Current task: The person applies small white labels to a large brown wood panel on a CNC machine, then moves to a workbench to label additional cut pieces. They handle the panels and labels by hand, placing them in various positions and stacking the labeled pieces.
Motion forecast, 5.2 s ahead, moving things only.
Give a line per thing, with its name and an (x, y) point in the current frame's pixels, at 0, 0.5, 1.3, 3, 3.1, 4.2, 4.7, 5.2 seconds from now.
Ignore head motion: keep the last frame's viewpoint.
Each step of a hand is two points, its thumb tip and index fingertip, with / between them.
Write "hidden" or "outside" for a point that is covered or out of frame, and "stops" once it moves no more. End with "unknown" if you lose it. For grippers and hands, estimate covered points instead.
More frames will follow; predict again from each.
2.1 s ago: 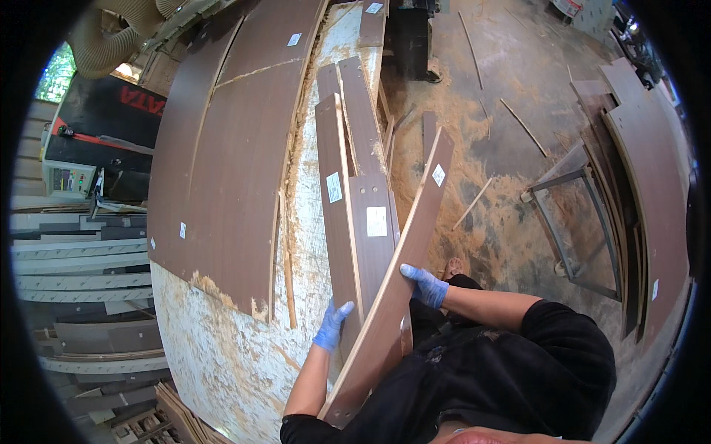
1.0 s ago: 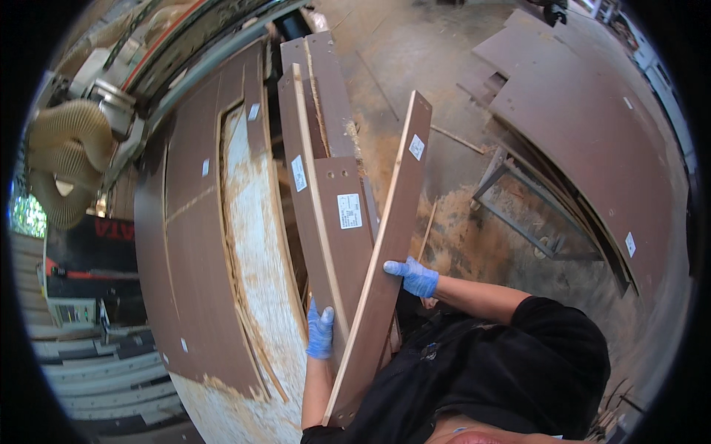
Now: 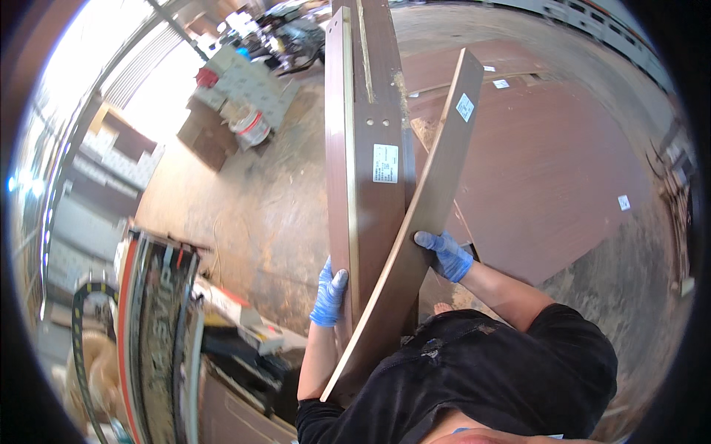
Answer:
long narrow brown plank with label: (413, 228) (353, 179) (371, 100) (416, 81) stops
long narrow brown plank with label: (339, 183) (341, 132) (377, 80) (393, 64) (393, 64) (414, 74) (429, 66) (443, 64)
pair of short brown boards with label: (378, 183) (321, 132) (365, 61) (373, 42) stops
pair of long brown planks: (375, 89) (396, 70) (433, 52) (462, 73) stops
long narrow brown plank with label: hidden hidden hidden (360, 104) (360, 100) (494, 118) (460, 90) (454, 91)
left hand: (345, 271)/(345, 248) (308, 185)/(322, 179) (346, 95)/(357, 104) (363, 105)/(374, 102) (361, 100)/(371, 97) (360, 101)/(368, 82) (383, 93)/(393, 80) (380, 100)/(388, 84)
right hand: (418, 235)/(407, 225) (356, 184)/(370, 176) (381, 99)/(389, 103) (427, 88)/(442, 89) (417, 86)/(431, 87) (486, 73)/(502, 75) (419, 108)/(439, 107) (400, 120)/(411, 122)

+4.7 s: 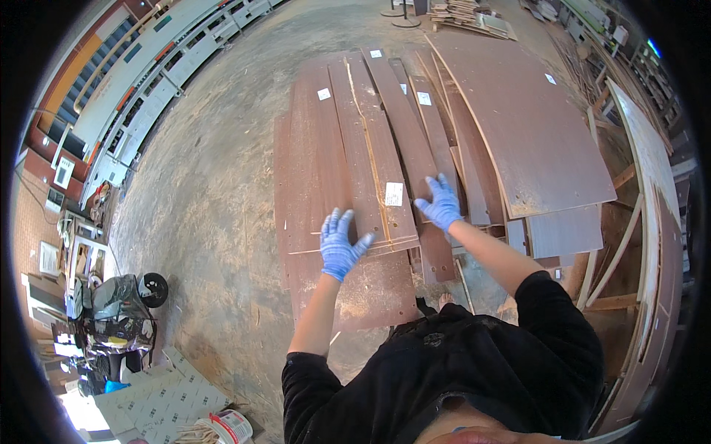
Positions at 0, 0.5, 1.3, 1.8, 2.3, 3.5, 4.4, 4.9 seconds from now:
long narrow brown plank with label: (331, 155) (335, 136) (335, 136) (335, 136) (335, 136) hidden hidden hidden
pair of short brown boards with label: (378, 186) (378, 186) (394, 172) (504, 166) (634, 228) (638, 213) (587, 256) (545, 266)
short brown strip with label: hidden hidden hidden (639, 351) (639, 351) (641, 342) (581, 287) (553, 290)
left hand: (371, 240)/(349, 214) (384, 249)/(361, 224) (334, 223)/(334, 220) (411, 205)/(412, 196) (578, 224)/(575, 222) (603, 227)/(593, 221) (555, 291)/(550, 293) (543, 291)/(536, 292)
right hand: (415, 200)/(426, 176) (439, 232)/(444, 218) (443, 271)/(441, 266) (509, 308)/(506, 306) (587, 345)/(585, 345) (635, 349)/(633, 353) (572, 287)/(571, 291) (548, 298)/(550, 298)

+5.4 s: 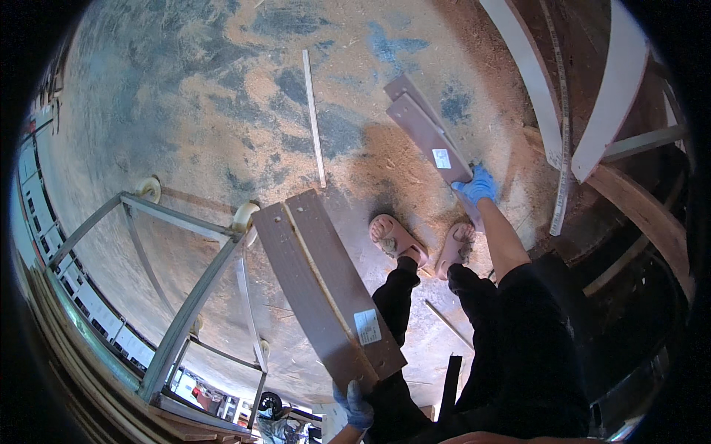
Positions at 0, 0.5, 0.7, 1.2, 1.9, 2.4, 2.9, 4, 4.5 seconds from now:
pair of short brown boards with label: (327, 289) (366, 275) (342, 265) (87, 171) hidden hidden hidden hidden hidden
short brown strip with label: (447, 166) (527, 344) hidden hidden hidden hidden hidden hidden hidden
short brown strip with label: (439, 133) (516, 272) (589, 399) hidden hidden hidden hidden hidden hidden
left hand: (354, 384)/(346, 371) (367, 335)/(364, 322) (326, 306)/(347, 296) (88, 197)/(93, 199) (38, 135)/(41, 127) unknown
right hand: (454, 187)/(472, 168) (497, 275)/(518, 247) (563, 387)/(580, 314) unknown

